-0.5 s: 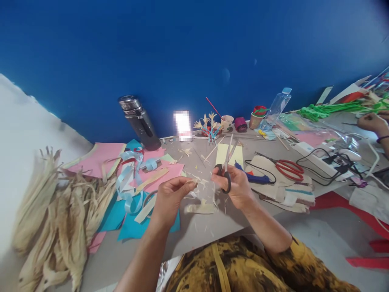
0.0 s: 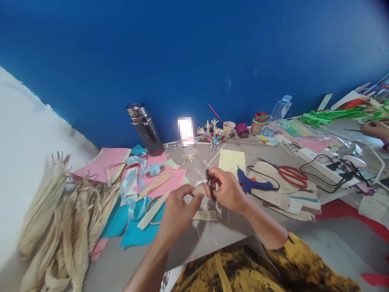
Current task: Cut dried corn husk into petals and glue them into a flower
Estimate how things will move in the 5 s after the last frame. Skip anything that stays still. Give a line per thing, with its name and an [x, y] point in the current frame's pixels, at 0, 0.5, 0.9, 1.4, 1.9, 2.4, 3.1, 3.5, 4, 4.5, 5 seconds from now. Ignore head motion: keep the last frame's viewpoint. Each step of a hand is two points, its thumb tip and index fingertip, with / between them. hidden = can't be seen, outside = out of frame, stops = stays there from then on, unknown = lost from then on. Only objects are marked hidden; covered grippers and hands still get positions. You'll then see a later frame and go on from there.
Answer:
black-handled scissors: [208, 178] [220, 163] [214, 171] [213, 167] [216, 162] [216, 158] [212, 163] [205, 174] [204, 180] stops
small corn husk piece: [200, 190] [209, 169] [201, 172] [205, 182] [206, 180] [205, 175] [195, 167] [186, 164] [191, 166] stops
right hand: [207, 189]/[206, 182] [211, 170]/[211, 168] [205, 179]/[205, 178] [206, 180]/[206, 174] [208, 175]/[209, 171] [208, 172]/[210, 168] [207, 167]/[203, 172] [204, 180]/[202, 185] [199, 192]/[207, 193] [199, 192]/[211, 193] [200, 190]/[211, 196]

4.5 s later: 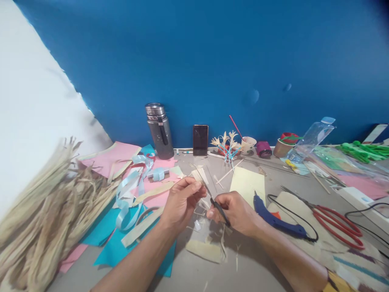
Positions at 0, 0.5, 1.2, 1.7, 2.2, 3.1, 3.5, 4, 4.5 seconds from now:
black-handled scissors: [212, 200] [213, 199] [213, 199] [214, 200] [220, 189] [218, 201] [216, 204] stops
small corn husk piece: [199, 177] [199, 178] [201, 180] [201, 181] [202, 181] [200, 187] [197, 189] [198, 186] [197, 184]
left hand: [204, 183]/[197, 189] [205, 184]/[197, 189] [205, 186]/[201, 191] [204, 187]/[200, 190] [204, 186]/[200, 189] [199, 187]/[194, 190] [198, 188]/[195, 191] [197, 184]/[193, 187] [194, 183]/[191, 186]
right hand: [204, 214]/[219, 220] [206, 212]/[219, 223] [209, 209]/[215, 227] [207, 214]/[220, 226] [210, 201]/[217, 209] [218, 217]/[222, 224] [215, 223]/[226, 228] [215, 222]/[228, 226] [212, 224]/[229, 227]

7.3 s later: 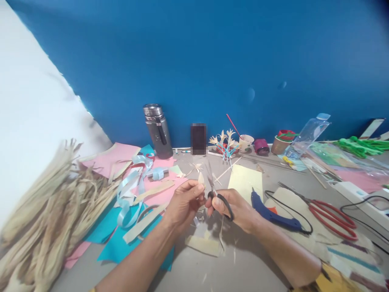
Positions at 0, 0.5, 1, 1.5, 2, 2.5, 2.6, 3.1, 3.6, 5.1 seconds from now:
black-handled scissors: [214, 191] [211, 198] [211, 198] [211, 198] [235, 173] [265, 159] [269, 156] [260, 159] [255, 161] [227, 185]
small corn husk piece: [201, 179] [200, 178] [200, 178] [200, 179] [203, 180] hidden hidden hidden hidden [216, 203]
left hand: [206, 186]/[201, 191] [206, 186]/[199, 191] [207, 185]/[198, 192] [206, 186]/[198, 191] [208, 186]/[203, 187] [226, 190]/[225, 188] [229, 188]/[228, 187] [211, 227]/[211, 232] [189, 210]/[190, 213] [218, 205]/[211, 207]
right hand: [212, 200]/[211, 216] [207, 208]/[213, 225] [206, 209]/[213, 226] [205, 210]/[215, 225] [223, 179]/[223, 183] [248, 162]/[245, 165] [250, 160]/[247, 164] [246, 159]/[242, 165] [240, 163]/[239, 169] [218, 202]/[219, 196]

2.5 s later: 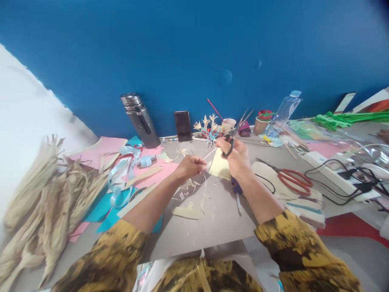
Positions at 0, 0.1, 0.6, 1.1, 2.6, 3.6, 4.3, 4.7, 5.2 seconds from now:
black-handled scissors: [232, 136] [235, 133] [230, 137] [226, 139] [202, 162] [205, 157] [203, 159] [214, 150] [212, 158]
small corn husk piece: hidden hidden hidden hidden [193, 178] [189, 168] [192, 170] [197, 162] [193, 166]
left hand: [206, 169]/[206, 167] [210, 167]/[210, 167] [190, 198]/[191, 202] [172, 187]/[174, 191] [193, 179]/[189, 182] [186, 171]/[184, 176] [187, 172]/[188, 174] [176, 178]/[184, 172] [177, 165]/[182, 167]
right hand: [218, 140]/[218, 144] [219, 138]/[219, 143] [217, 138]/[216, 145] [213, 143]/[215, 148] [194, 176]/[197, 172] [194, 170]/[196, 164] [195, 172]/[198, 168] [202, 160]/[206, 158] [200, 166]/[202, 162]

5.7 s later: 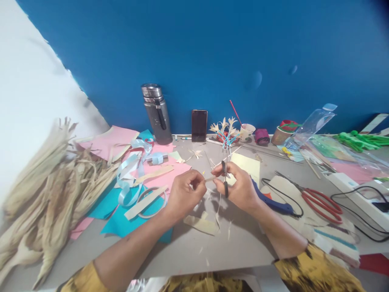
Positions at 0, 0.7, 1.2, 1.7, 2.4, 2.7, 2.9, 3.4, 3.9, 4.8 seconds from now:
black-handled scissors: [225, 169] [229, 164] [230, 168] [216, 172] [210, 186] [210, 186] [210, 188] [209, 189] [210, 190] [220, 177]
small corn husk piece: [209, 179] [217, 167] [210, 173] [198, 169] [192, 165] [192, 165] [190, 166] [190, 168] [191, 170] [210, 192]
left hand: [201, 184]/[203, 189] [200, 177]/[206, 176] [207, 176]/[209, 182] [199, 168]/[195, 173] [194, 165]/[192, 171] [193, 165]/[191, 171] [192, 166]/[189, 171] [193, 170]/[191, 175] [195, 175]/[192, 180] [213, 199]/[209, 204]
right hand: [217, 181]/[215, 173] [217, 173]/[217, 173] [214, 178]/[218, 174] [209, 181]/[212, 187] [203, 198]/[215, 206] [203, 199]/[215, 207] [203, 201]/[215, 206] [205, 202]/[216, 210] [205, 203]/[219, 209] [208, 195]/[211, 188]

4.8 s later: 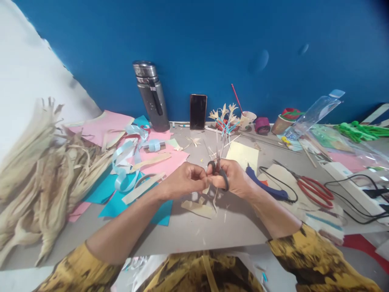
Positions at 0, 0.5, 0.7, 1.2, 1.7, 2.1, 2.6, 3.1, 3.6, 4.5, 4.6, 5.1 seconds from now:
black-handled scissors: [218, 164] [229, 154] [226, 155] [214, 176] [214, 176] [214, 180] [216, 166] [227, 155] [229, 154] [229, 151] [226, 153] [230, 150]
small corn husk piece: [207, 178] [210, 165] [204, 160] [193, 161] [193, 162] [191, 163] [196, 160] [211, 168] [212, 169] [210, 166] [208, 167] [209, 163]
left hand: [210, 185]/[206, 189] [208, 169]/[204, 172] [200, 164]/[197, 167] [190, 162]/[185, 163] [189, 164]/[185, 163] [188, 164]/[184, 163] [192, 163]/[187, 163] [212, 169]/[207, 173] [213, 171]/[206, 176] [210, 169]/[203, 173] stops
right hand: [206, 181]/[209, 175] [215, 162]/[217, 160] [213, 164]/[216, 166] [216, 190]/[219, 195] [211, 191]/[221, 195] [211, 196]/[222, 197] [208, 185]/[215, 182] [211, 166]/[214, 163] [217, 165]/[217, 163] [218, 160]/[216, 160] [213, 165]/[213, 163] [217, 165]/[215, 159]

